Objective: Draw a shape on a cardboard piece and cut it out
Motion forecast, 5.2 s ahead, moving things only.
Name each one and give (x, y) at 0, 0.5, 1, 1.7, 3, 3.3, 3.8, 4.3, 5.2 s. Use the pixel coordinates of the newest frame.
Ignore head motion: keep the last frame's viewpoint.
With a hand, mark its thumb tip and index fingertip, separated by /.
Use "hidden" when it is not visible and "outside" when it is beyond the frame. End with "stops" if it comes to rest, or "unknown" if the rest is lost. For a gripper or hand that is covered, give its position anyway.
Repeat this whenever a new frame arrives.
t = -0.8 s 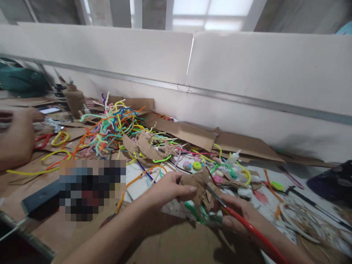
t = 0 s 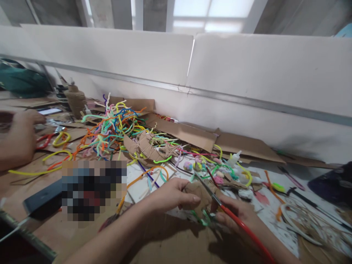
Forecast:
scissors with red and yellow handles: (224, 208) (235, 196) (232, 200) (229, 213) (233, 202) (228, 208) (225, 211) stops
small brown cardboard piece: (197, 196) (203, 194) (202, 194) (196, 190) (203, 195) (193, 181) stops
left hand: (204, 202)/(194, 202) (207, 197)/(199, 188) (210, 195)/(203, 189) (203, 188)/(195, 183) (214, 203)/(205, 189) (201, 182)/(193, 171) (200, 185)/(193, 177) (203, 186)/(196, 175) (202, 187)/(195, 174)
right hand: (213, 211)/(215, 217) (216, 198)/(219, 182) (219, 210)/(213, 191) (227, 227)/(204, 203) (216, 208)/(212, 191) (216, 213)/(211, 188) (214, 219)/(210, 191) (213, 218)/(210, 193) (217, 217)/(210, 191)

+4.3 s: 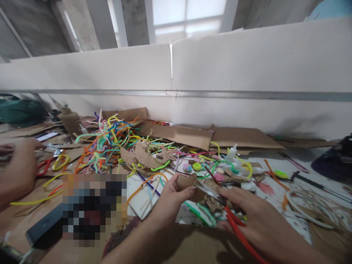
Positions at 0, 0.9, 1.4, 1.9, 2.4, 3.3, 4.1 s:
scissors with red and yellow handles: (228, 210) (227, 208) (235, 205) (230, 200) (231, 197) (227, 211) (224, 212)
small brown cardboard piece: (190, 186) (190, 187) (190, 188) (205, 204) (201, 193) (188, 181) (187, 181)
left hand: (200, 188)/(193, 177) (199, 189)/(193, 177) (196, 188)/(188, 168) (207, 201)/(210, 199) (213, 202)/(211, 193) (195, 187)/(194, 186) (196, 187)/(193, 186)
right hand: (218, 219)/(211, 193) (222, 218)/(211, 191) (224, 214)/(217, 188) (217, 207)/(214, 195) (213, 203)/(214, 186) (218, 230)/(207, 209) (216, 228)/(201, 207)

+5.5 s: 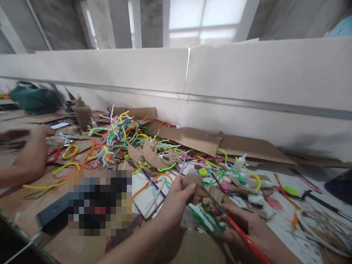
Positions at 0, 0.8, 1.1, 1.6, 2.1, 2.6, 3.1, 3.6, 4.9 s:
scissors with red and yellow handles: (229, 219) (225, 219) (228, 218) (232, 212) (244, 205) (242, 208) (233, 213) (231, 217) (232, 217)
small brown cardboard piece: (194, 186) (193, 187) (194, 186) (197, 190) (215, 205) (216, 210) (196, 187) stops
left hand: (200, 183)/(192, 181) (200, 183)/(194, 180) (199, 183)/(192, 179) (203, 189)/(194, 181) (205, 213)/(215, 212) (222, 218)/(221, 197) (201, 185)/(196, 179) (203, 188)/(197, 177) (207, 191)/(198, 178)
right hand: (223, 231)/(207, 215) (218, 230)/(204, 209) (219, 229)/(202, 203) (225, 219)/(210, 196) (226, 209)/(216, 192) (225, 218)/(219, 193) (222, 225)/(211, 196) (221, 231)/(210, 193) (226, 227)/(217, 203)

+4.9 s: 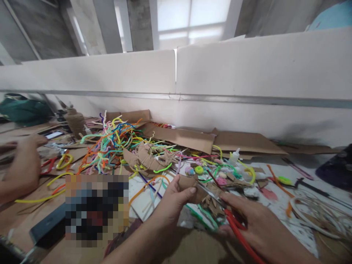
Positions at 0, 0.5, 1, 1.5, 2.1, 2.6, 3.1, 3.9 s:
scissors with red and yellow handles: (228, 213) (228, 212) (232, 206) (226, 222) (227, 227) stops
small brown cardboard piece: (190, 187) (190, 189) (185, 181) (197, 193) (200, 197) (194, 192) (198, 190) (201, 198)
left hand: (200, 189)/(193, 177) (199, 188)/(193, 178) (193, 181)/(188, 171) (205, 198)/(200, 185) (212, 205)/(203, 193) (206, 195)/(197, 184) (198, 193)/(196, 190) (208, 196)/(202, 188)
right hand: (223, 223)/(213, 199) (221, 224)/(211, 204) (226, 215)/(219, 192) (232, 208)/(223, 205) (211, 195)/(218, 205) (217, 188)/(220, 198) (215, 178)/(213, 186) (208, 197)/(210, 203)

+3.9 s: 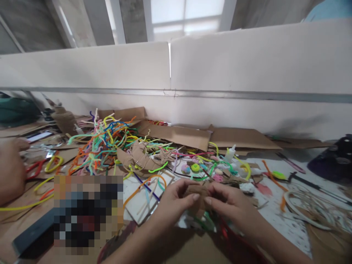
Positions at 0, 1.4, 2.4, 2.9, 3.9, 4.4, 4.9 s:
scissors with red and yellow handles: (223, 230) (262, 203) (234, 221) (232, 225) (234, 226) (238, 226) (243, 221)
small brown cardboard piece: (197, 198) (185, 185) (191, 194) (193, 196) (193, 197) (194, 196) (197, 201)
left hand: (204, 196)/(198, 187) (185, 181)/(178, 178) (198, 195)/(195, 185) (200, 197)/(196, 187) (201, 197)/(196, 188) (202, 199)/(198, 188) (200, 205)/(198, 191)
right hand: (204, 196)/(206, 202) (265, 204)/(252, 190) (231, 233)/(222, 207) (228, 241)/(218, 210) (231, 246)/(221, 209) (233, 241)/(225, 208) (234, 230)/(226, 202)

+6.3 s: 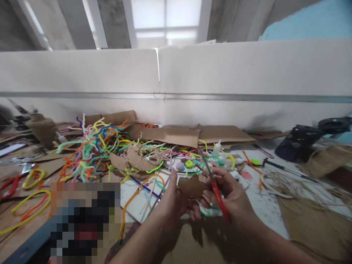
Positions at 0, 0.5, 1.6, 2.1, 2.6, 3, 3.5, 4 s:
scissors with red and yellow handles: (215, 188) (217, 189) (218, 195) (218, 194) (218, 194) (217, 194) (218, 194) hidden
small brown cardboard piece: (193, 187) (183, 180) (181, 178) stops
left hand: (175, 168)/(207, 194) (193, 182)/(190, 179) (192, 183)/(187, 185) (193, 184)/(188, 186) (193, 183)/(189, 184) (193, 183)/(186, 187) (193, 185)/(189, 186) (190, 179)/(188, 176)
right hand: (202, 191)/(206, 174) (208, 199)/(203, 174) (217, 199)/(204, 182) stops

